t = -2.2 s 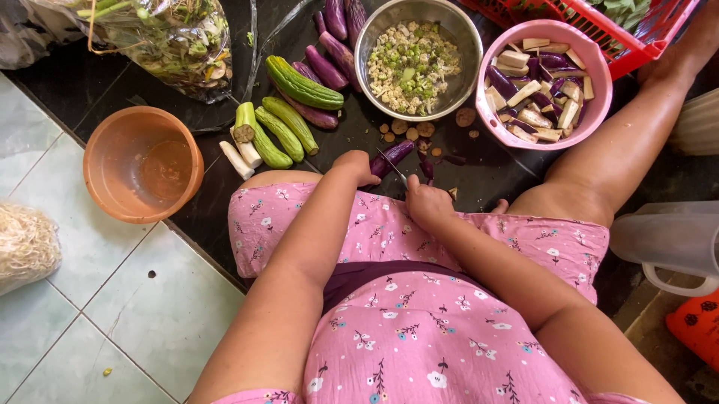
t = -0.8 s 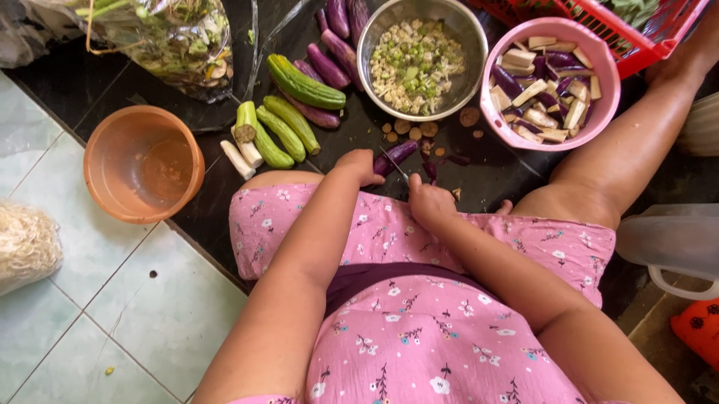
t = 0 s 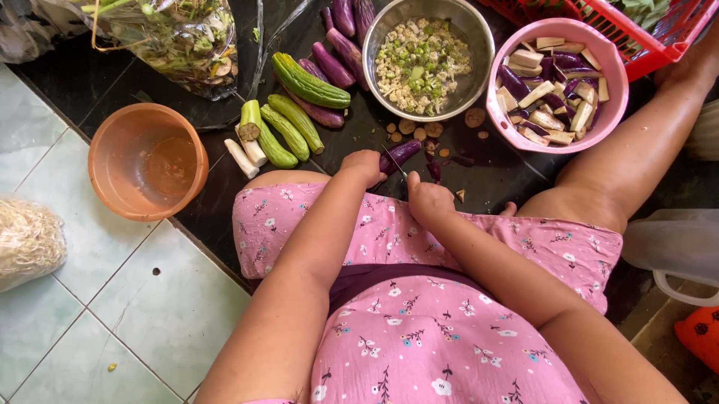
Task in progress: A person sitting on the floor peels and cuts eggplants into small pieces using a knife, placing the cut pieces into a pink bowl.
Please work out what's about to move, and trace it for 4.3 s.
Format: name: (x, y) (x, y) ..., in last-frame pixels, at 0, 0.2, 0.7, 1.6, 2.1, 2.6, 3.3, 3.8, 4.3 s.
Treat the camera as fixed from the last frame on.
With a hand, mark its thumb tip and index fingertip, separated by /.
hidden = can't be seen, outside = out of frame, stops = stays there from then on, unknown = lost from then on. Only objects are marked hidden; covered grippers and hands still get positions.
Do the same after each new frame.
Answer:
small knife with teal handle: (401, 171) (401, 170) (400, 168) (403, 172) (398, 170) (404, 176) (440, 189) (476, 168) (441, 191)
thick purple eggplant piece: (386, 164) (386, 164) (386, 163) (387, 161) (387, 163) (385, 159) (384, 145) (406, 162) (419, 172)
left hand: (385, 177)/(374, 166) (385, 177)/(374, 166) (383, 175)/(373, 167) (385, 174)/(372, 168) (385, 175)/(372, 169) (385, 171)/(371, 164) (387, 167)/(383, 142) (403, 157)/(401, 156) (425, 189)/(423, 154)
right hand: (416, 187)/(416, 182) (414, 185)/(417, 183) (414, 187)/(415, 184) (421, 191)/(419, 191) (414, 183)/(410, 181) (423, 195)/(420, 193) (448, 213)/(454, 200) (473, 193)/(477, 180) (451, 201)/(449, 176)

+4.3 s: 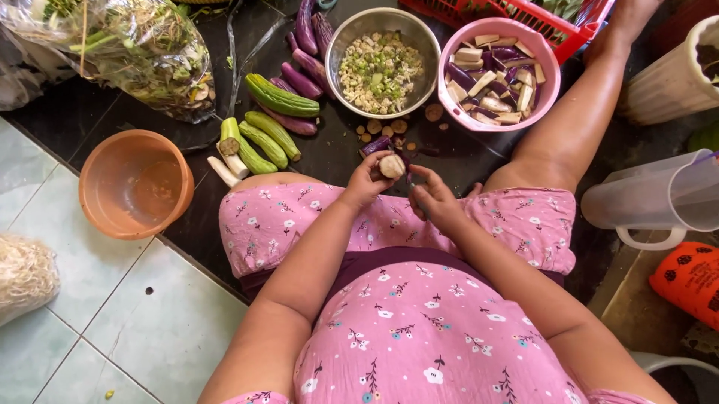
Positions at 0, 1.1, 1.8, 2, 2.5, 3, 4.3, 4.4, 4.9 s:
small knife with teal handle: (409, 180) (402, 175) (400, 174) (400, 173) (400, 177) (400, 177) (392, 175) (393, 175) (404, 167)
thick purple eggplant piece: (389, 167) (395, 170) (384, 166) (387, 167) (392, 171) (394, 170) (392, 170) (393, 170) (396, 183)
left hand: (397, 183)/(391, 151) (400, 183)/(386, 151) (396, 184)/(379, 146) (398, 184)/(380, 148) (400, 182)/(383, 151) (400, 178)/(388, 153) (408, 179)/(392, 173) (406, 178)/(395, 183) (408, 194)/(398, 203)
right hand: (419, 188)/(414, 165) (414, 187)/(409, 162) (412, 188)/(404, 170) (410, 185)/(406, 170) (410, 191)/(406, 168) (407, 185)/(407, 165) (407, 191)/(410, 160) (408, 190)/(412, 160) (462, 158)/(468, 139)

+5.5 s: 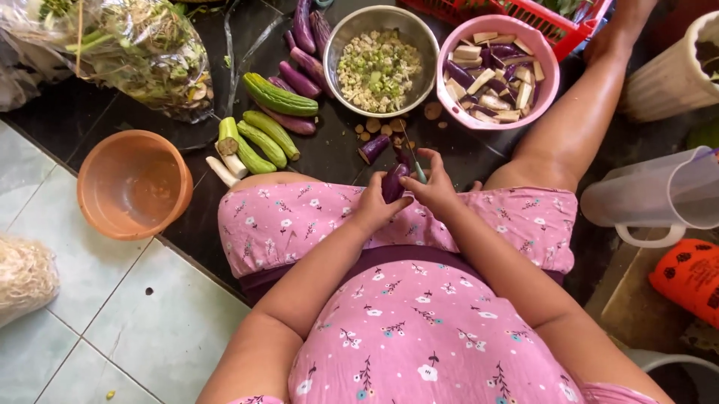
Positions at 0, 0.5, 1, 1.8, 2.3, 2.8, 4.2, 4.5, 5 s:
small knife with teal handle: (415, 160) (440, 152) (392, 184) (390, 185) hidden hidden (388, 177) (381, 179) (404, 168)
thick purple eggplant piece: (394, 183) (377, 173) (371, 170) (373, 172) (378, 174) (379, 175) (385, 180) (380, 181) (391, 187)
purple eggplant half: hidden (427, 168) (394, 177) stops
left hand: (415, 202)/(391, 179) (370, 170)/(376, 172) (368, 169)/(358, 160) (368, 171)/(356, 157) (371, 174)/(362, 161) (373, 176)/(365, 161) (382, 179)/(378, 170) (395, 185)/(387, 188) (405, 210)/(390, 196)
right hand: (401, 180)/(419, 152) (424, 166)/(448, 152) (404, 187)/(394, 165) (400, 191)/(389, 172) (397, 193)/(389, 173) (396, 193)/(388, 170) (399, 192)/(393, 166) (396, 194)/(392, 168) (409, 182)/(411, 160)

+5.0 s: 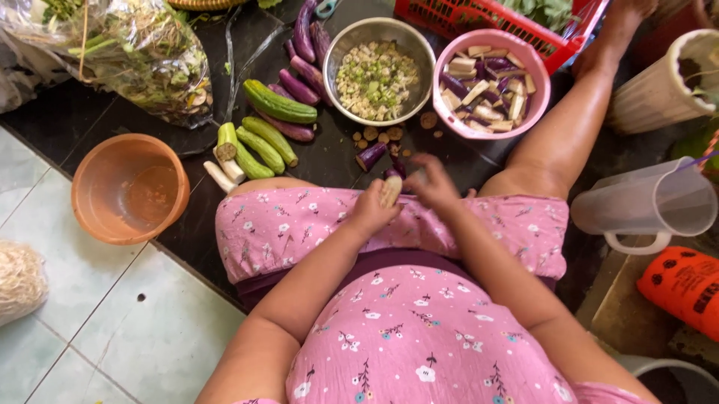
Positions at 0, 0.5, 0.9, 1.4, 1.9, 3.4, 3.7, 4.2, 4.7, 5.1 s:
small knife with teal handle: (404, 169) (428, 157) (409, 157) (391, 157) (411, 159) hidden hidden hidden hidden hidden
thick purple eggplant piece: (391, 189) (405, 181) (503, 76) hidden hidden hidden hidden hidden hidden hidden
purple eggplant half: (396, 178) (396, 178) (396, 178) (400, 175) (397, 171) (371, 165) (372, 167) (377, 171) stops
left hand: (404, 211)/(390, 197) (411, 201)/(382, 166) (354, 167)/(360, 163) (336, 171)/(346, 158) (392, 177)/(382, 160) (362, 163)/(353, 154) (365, 164)/(357, 158) (370, 169)/(363, 164) (373, 170)/(367, 165) (375, 171)/(369, 166)
right hand: (409, 183)/(411, 162) (414, 172)/(430, 145) (464, 114)/(516, 91) (401, 195)/(403, 153) (412, 174)/(410, 150) (399, 189)/(389, 168) (398, 189)/(389, 168) stops

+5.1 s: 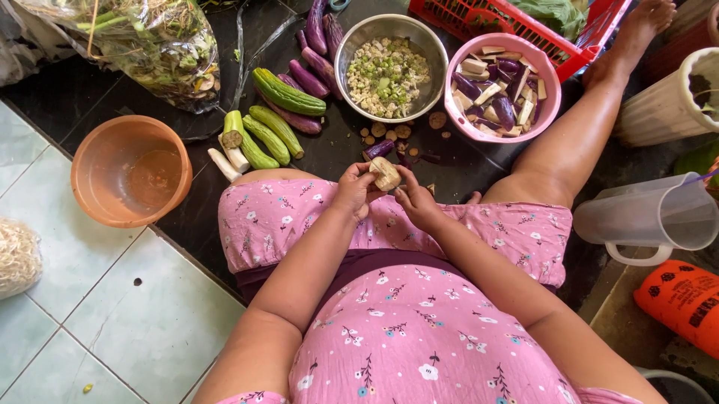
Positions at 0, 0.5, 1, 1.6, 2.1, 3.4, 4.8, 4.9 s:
small knife with teal handle: hidden (384, 174) (396, 169) (419, 176) (526, 114) (446, 156) (554, 96) (544, 91)
narrow purple eggplant piece: (379, 149) (379, 149) (379, 149) (379, 149) (387, 158) (386, 151) (388, 164) (389, 164)
purple eggplant half: (384, 174) (384, 172) (388, 176) (405, 194) (477, 134) (502, 118) hidden hidden
left hand: (378, 171)/(373, 165) (393, 174)/(385, 171) (399, 190)/(392, 189) (411, 212)/(397, 183) (398, 184)/(377, 163) (389, 162)/(378, 149) (391, 172)/(383, 167) (392, 172)/(383, 166)
right hand: (397, 193)/(393, 167) (400, 190)/(401, 160) (409, 183)/(414, 153) (406, 186)/(425, 152) (494, 124)/(527, 104) (444, 172)/(452, 149) (562, 112)/(560, 103) (559, 100)/(556, 103)

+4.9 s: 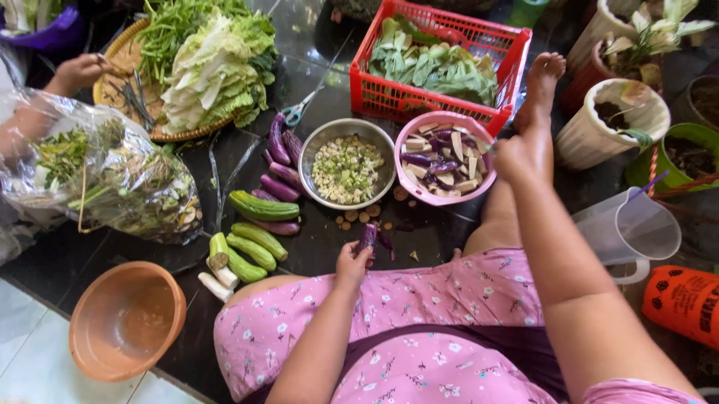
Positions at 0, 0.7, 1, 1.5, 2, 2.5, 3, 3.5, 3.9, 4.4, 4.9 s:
small knife with teal handle: (483, 146) (439, 152) (446, 160) (452, 189) (460, 185) (487, 167) (494, 153) (478, 157) (471, 151) (461, 180) (488, 165)
right hand: (497, 150)/(496, 152) (455, 169)/(451, 159) (449, 178)/(446, 177) (468, 188)/(457, 189) (477, 193)/(468, 192) (492, 177)/(489, 168) (505, 151)/(529, 109) (493, 169)/(493, 162) (471, 172)/(469, 168) (475, 184)/(470, 183) (494, 174)/(494, 164)

